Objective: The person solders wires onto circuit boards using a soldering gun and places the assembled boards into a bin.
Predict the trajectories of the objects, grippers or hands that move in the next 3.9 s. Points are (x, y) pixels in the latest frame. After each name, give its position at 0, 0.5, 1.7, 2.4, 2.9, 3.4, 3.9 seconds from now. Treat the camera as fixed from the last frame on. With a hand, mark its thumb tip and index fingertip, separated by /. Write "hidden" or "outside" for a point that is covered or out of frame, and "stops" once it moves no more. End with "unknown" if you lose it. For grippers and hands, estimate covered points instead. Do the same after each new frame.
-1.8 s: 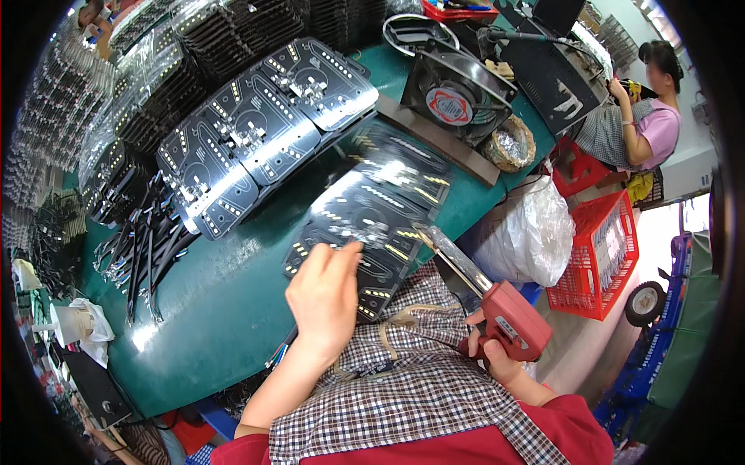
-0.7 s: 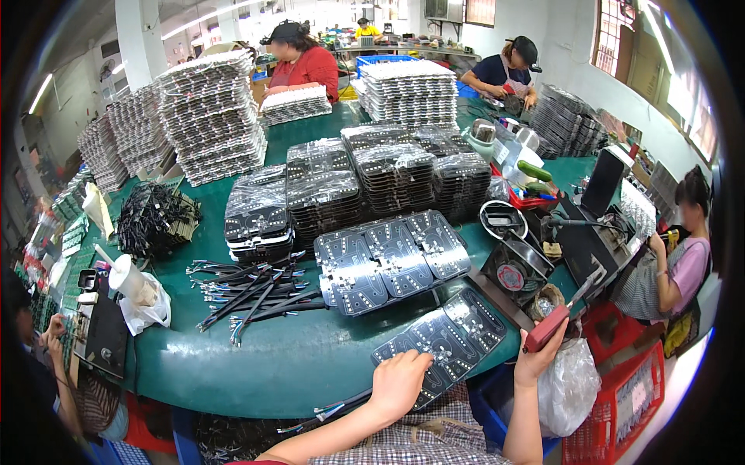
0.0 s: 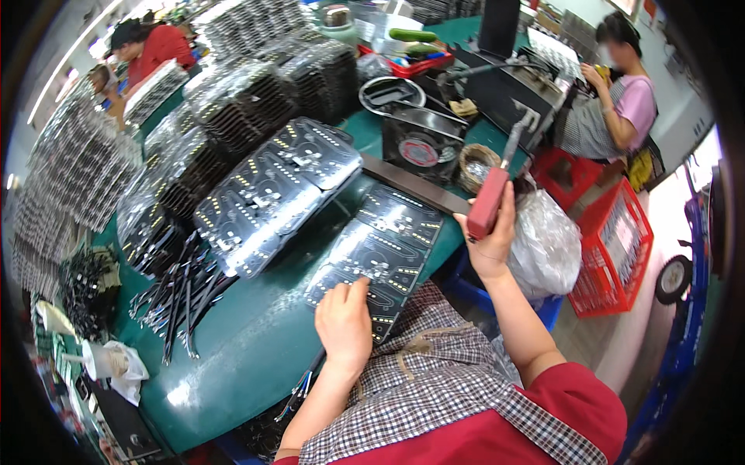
red soldering gun: (492, 193) (545, 289) (475, 328) (502, 306) (502, 283) stops
black cable with colored wires: (314, 367) (317, 363) (325, 355) (338, 350) (339, 339) stops
black cable with colored wires: hidden hidden hidden hidden (183, 310) (178, 321) (261, 301)
left hand: (360, 295)/(365, 283) (370, 296)/(367, 287) (371, 303)/(374, 287) (377, 306)/(379, 281) (195, 285)/(186, 282) (183, 306)/(175, 288) (294, 285)/(295, 265)
right hand: (462, 215)/(511, 181) (494, 311)/(515, 274) (455, 364)/(462, 314) (489, 341)/(482, 310) (498, 312)/(496, 285) (488, 312)/(487, 284) (488, 309)/(488, 277)

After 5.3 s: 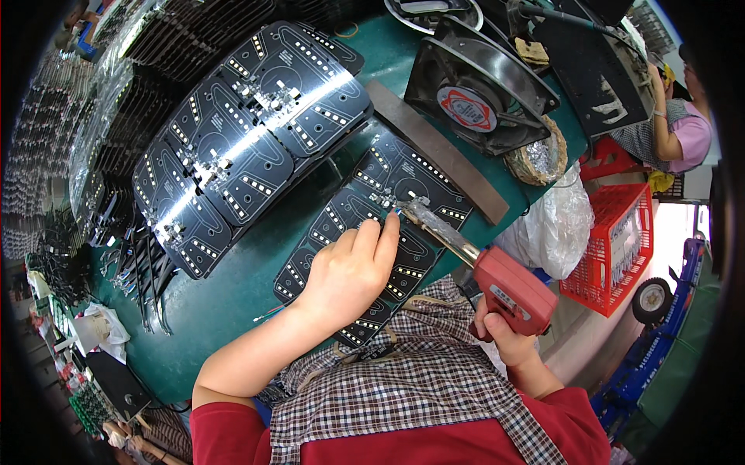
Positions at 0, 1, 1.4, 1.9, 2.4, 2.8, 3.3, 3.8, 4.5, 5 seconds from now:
red soldering gun: (503, 280) (502, 289) (501, 292) (505, 297) (498, 296) (490, 299) (502, 300) (491, 279) (590, 291) (529, 196)
left hand: (373, 252)/(393, 214) (374, 255)/(394, 215) (373, 254)/(397, 216) (376, 253)/(396, 216) (377, 253)/(398, 217) (380, 251)/(397, 215) (383, 245)/(394, 212) (384, 242)/(389, 213) (393, 248)/(392, 208) (361, 307)/(386, 280)
right hand: (480, 323)/(478, 295) (472, 329)/(487, 269) (489, 324)/(479, 303) (476, 341)/(492, 278) (466, 335)/(484, 279) (458, 334)/(476, 285) (470, 338)/(490, 277) (463, 320)/(476, 269) (577, 361)/(574, 284) (479, 197)/(550, 194)

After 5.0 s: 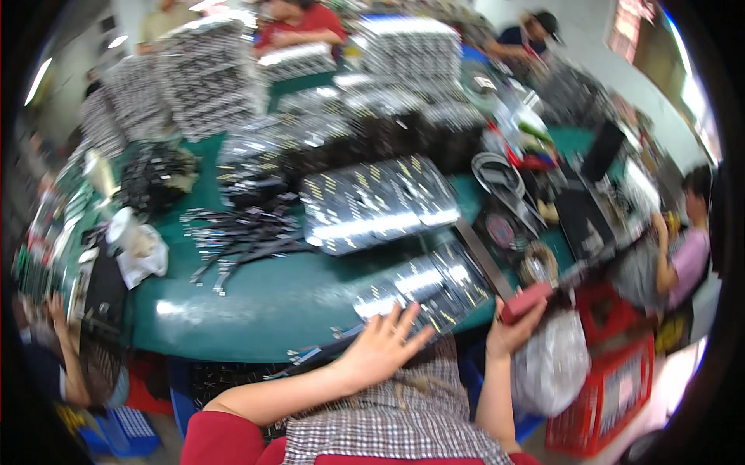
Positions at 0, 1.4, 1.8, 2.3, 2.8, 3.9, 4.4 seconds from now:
red soldering gun: (531, 299) (544, 272) (540, 288) (532, 294) (530, 294) (534, 295) (540, 298)
black circuit board panel: (425, 293) (257, 398) hidden hidden hidden hidden hidden
black circuit board panel: (380, 202) (380, 202) (380, 202) (382, 202) (396, 184) (411, 301) (438, 294)
black cable with colored wires: (343, 343) (207, 390) hidden hidden hidden hidden hidden
left hand: (401, 345)/(429, 325) (244, 411)/(248, 398) (287, 411)/(287, 407) (366, 258)/(370, 214) (345, 196)/(360, 180) (378, 369)/(406, 334) (425, 361)/(450, 323)
right hand: (498, 300)/(545, 296) (520, 273)/(563, 265) (516, 292)/(555, 285) (507, 301)/(547, 292) (507, 300)/(547, 293) (503, 301)/(550, 293) (513, 301)/(552, 295)

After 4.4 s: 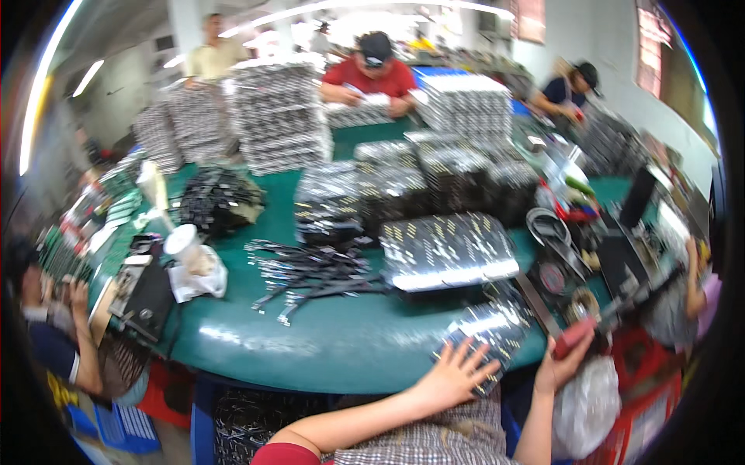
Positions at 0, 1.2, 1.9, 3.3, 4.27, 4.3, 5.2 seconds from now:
red soldering gun: (579, 334) (574, 332) (587, 336) (602, 356) (522, 360) (526, 360) (542, 422)
black cable with colored wires: hidden hidden hidden (328, 292) (434, 408) (433, 408) (404, 411)
left hand: (471, 398)/(499, 360) (479, 257)/(475, 227) (465, 398)/(495, 373) (335, 291)/(340, 288) (466, 401)/(471, 406) (465, 398)/(472, 402) (436, 397)/(447, 382)
right hand: (554, 339)/(590, 330) (554, 337)/(588, 330) (567, 340)/(601, 331) (574, 396)/(595, 357) (478, 396)/(525, 342) (482, 394)/(530, 339) (523, 448)/(521, 422)

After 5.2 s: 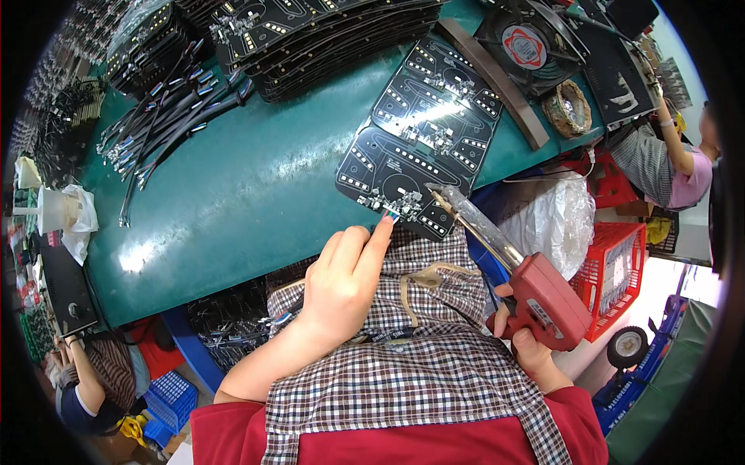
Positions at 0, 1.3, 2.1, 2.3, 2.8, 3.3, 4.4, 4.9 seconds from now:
red soldering gun: (538, 291) (515, 279) (516, 285) (512, 283) (517, 289) (507, 287) (508, 293) (532, 294)
black cable with colored wires: (332, 285) (342, 284) (345, 279) (344, 278) (345, 277) (350, 280) (356, 287) (357, 295)
right hand: (518, 340)/(507, 279) (496, 323)/(495, 269) (496, 328)/(491, 277) (501, 324)/(484, 293) (475, 335)/(484, 283) (482, 328)/(488, 273) (481, 334)/(489, 279) (508, 337)/(497, 289)

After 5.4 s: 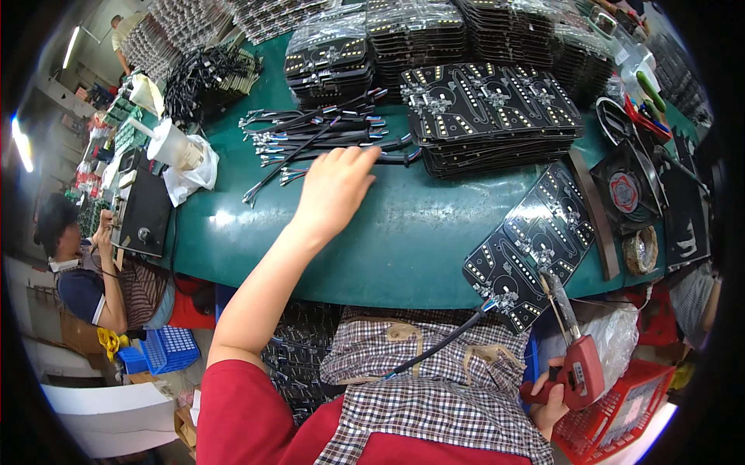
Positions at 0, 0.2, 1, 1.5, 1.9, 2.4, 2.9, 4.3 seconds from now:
red soldering gun: (580, 358) (581, 359) (583, 319) (597, 344) (587, 330) (574, 321) (596, 353) (580, 347)
black cable with colored wires: (349, 163) (352, 168) (478, 324) (502, 354) (500, 349) (497, 354) (466, 291) (475, 275)
left hand: (368, 180)/(375, 152) (362, 175)/(373, 161) (499, 340)/(503, 331) (522, 354)/(521, 353) (519, 347)/(520, 347) (516, 359)/(512, 361) (479, 284)/(483, 280) (504, 279)/(522, 261)
right hand: (558, 386)/(567, 356) (560, 384)/(568, 357) (512, 356)/(552, 312) (527, 355)/(555, 334) (530, 345)/(556, 321) (514, 353)/(568, 292) (535, 354)/(570, 321) (554, 373)/(574, 330)

